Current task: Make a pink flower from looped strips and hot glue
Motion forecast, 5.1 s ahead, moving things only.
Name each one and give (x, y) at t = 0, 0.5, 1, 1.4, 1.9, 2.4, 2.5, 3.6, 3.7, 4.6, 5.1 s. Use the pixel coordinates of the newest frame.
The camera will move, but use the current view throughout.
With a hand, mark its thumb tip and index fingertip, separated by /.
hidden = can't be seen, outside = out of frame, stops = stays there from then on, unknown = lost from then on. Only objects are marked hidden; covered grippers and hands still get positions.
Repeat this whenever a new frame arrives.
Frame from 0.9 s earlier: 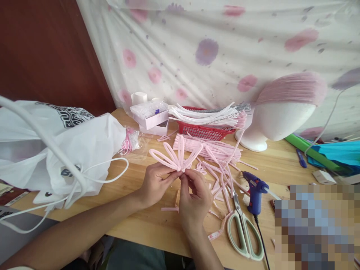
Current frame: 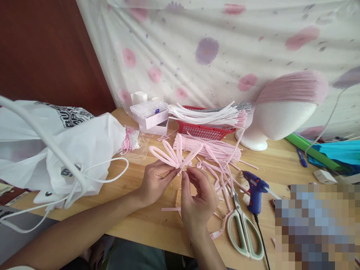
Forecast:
pink looped pipe-cleaner flower: (177, 158) (177, 159) (177, 160) (178, 160) (176, 158) (171, 151) (170, 150) (170, 150) (170, 150) (173, 155) (175, 156)
left hand: (181, 170)/(184, 170) (179, 171)/(185, 172) (179, 171)/(184, 174) (179, 171)/(185, 175) (179, 169)/(182, 173) (175, 163)/(176, 171) (175, 162)/(176, 170) (173, 161)/(176, 165) (172, 161)/(176, 165) (177, 166)/(180, 171) (180, 169)/(182, 170)
right hand: (186, 176)/(187, 170) (187, 176)/(183, 169) (187, 176)/(183, 170) (187, 176)/(183, 170) (188, 175)/(187, 175) (198, 172)/(190, 175) (198, 171)/(191, 176) (196, 198)/(195, 214) (200, 214)/(200, 235) (178, 172)/(175, 177) (181, 172)/(175, 179)

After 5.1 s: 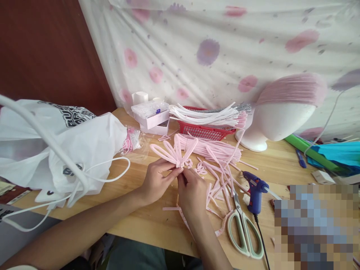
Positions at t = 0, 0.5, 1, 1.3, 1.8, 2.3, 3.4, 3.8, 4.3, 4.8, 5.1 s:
pink looped pipe-cleaner flower: (176, 155) (174, 156) (181, 163) (186, 166) (186, 166) (185, 163) (187, 166) (187, 166) (185, 165) (178, 159) (173, 153)
left hand: (181, 168)/(183, 170) (180, 168)/(182, 175) (186, 175)/(188, 178) (189, 179)/(191, 183) (187, 177)/(191, 180) (185, 173)/(188, 177) (191, 182)/(195, 185) (190, 182)/(196, 183) (189, 178)/(192, 183) (182, 169)/(177, 179) (180, 165)/(177, 174)
right hand: (182, 172)/(177, 178) (180, 175)/(177, 172) (197, 162)/(190, 166) (191, 158)/(189, 164) (190, 158)/(192, 164) (192, 157)/(194, 164) (183, 184)/(181, 177) (185, 183)/(184, 176) (185, 182)/(185, 173) (186, 183)/(184, 174) (209, 192)/(208, 201)

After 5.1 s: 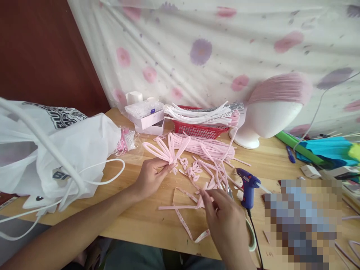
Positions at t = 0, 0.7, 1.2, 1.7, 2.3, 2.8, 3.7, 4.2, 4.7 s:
pink looped pipe-cleaner flower: (168, 152) (166, 152) (167, 151) (167, 151) (168, 153) (168, 154) (170, 158) stops
single pink pipe-cleaner loop: hidden (219, 166) (210, 162) (189, 158) (188, 157) (186, 155) (192, 153) stops
left hand: (174, 164)/(172, 173) (173, 163)/(171, 173) (174, 163)/(172, 173) (174, 163)/(174, 173) (173, 166)/(175, 174) (173, 165)/(175, 174) (177, 170)/(179, 175) stops
right hand: (204, 189)/(203, 198) (221, 170)/(219, 174) (204, 163)/(201, 167) (182, 166)/(176, 170) (179, 166)/(173, 168) (181, 166)/(174, 167) (184, 168)/(181, 166) stops

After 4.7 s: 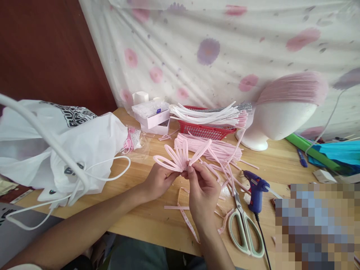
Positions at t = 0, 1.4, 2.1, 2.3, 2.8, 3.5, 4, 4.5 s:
single pink pipe-cleaner loop: (198, 154) (196, 159) (197, 159) (197, 159) (197, 161) (197, 160) (198, 160) (204, 176)
left hand: (182, 170)/(184, 177) (182, 170)/(177, 180) (181, 170)/(181, 178) (181, 170)/(181, 178) (181, 170)/(180, 179) (182, 171)/(181, 180) (183, 170)/(181, 179) (183, 164)/(185, 168)
right hand: (190, 168)/(187, 166) (189, 173)/(185, 170) (189, 173)/(184, 171) (188, 174)/(184, 172) (188, 174)/(184, 171) (190, 174)/(185, 171) (193, 174)/(189, 172) (203, 182)/(200, 182)

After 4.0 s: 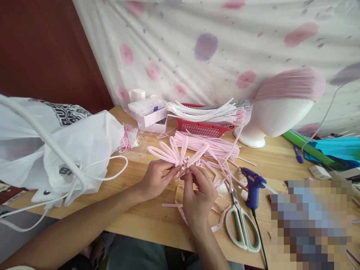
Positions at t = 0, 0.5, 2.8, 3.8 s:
pink looped pipe-cleaner flower: (172, 154) (170, 152) (178, 161) (182, 165)
single pink pipe-cleaner loop: (195, 157) (201, 174) (208, 193) (208, 193)
blue hot glue gun: (253, 184) (253, 184) (253, 184) (275, 190)
left hand: (180, 167)/(178, 177) (180, 161)/(182, 166) (184, 168)/(184, 173) (188, 174)/(187, 181)
right hand: (190, 172)/(186, 169) (200, 179)/(197, 179) (274, 235)/(279, 237) (257, 192)/(250, 185)

